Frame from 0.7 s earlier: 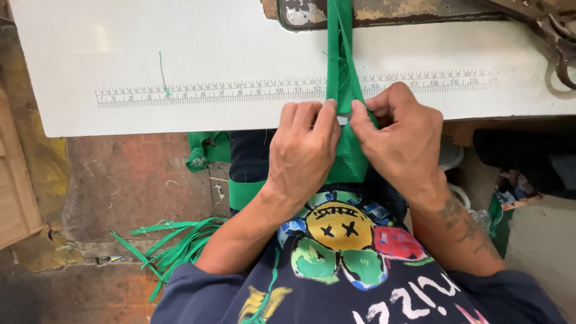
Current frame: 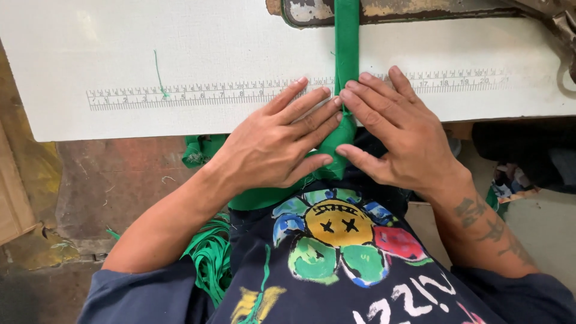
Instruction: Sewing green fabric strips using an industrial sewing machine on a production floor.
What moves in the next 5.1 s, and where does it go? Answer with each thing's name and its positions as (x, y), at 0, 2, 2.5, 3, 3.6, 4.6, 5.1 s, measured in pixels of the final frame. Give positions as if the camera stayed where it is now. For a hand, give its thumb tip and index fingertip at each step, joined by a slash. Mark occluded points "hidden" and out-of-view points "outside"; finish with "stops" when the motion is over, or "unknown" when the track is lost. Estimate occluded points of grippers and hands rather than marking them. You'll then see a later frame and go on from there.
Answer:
narrow folded green fabric strip: (347, 47) outside outside outside stops
wide green fabric strip: (331, 157) (304, 91) (275, 58) (274, 88) (233, 117) hidden (292, 84)
large metal scissors: (553, 23) (553, 23) (553, 23) (524, 17) (493, 42) (521, 24) (521, 24)
right hand: (336, 147)/(343, 96) (305, 70)/outside (308, 43)/outside outside (387, 10)/(423, 7) (337, 167)/(339, 153) (343, 186)/(345, 177)

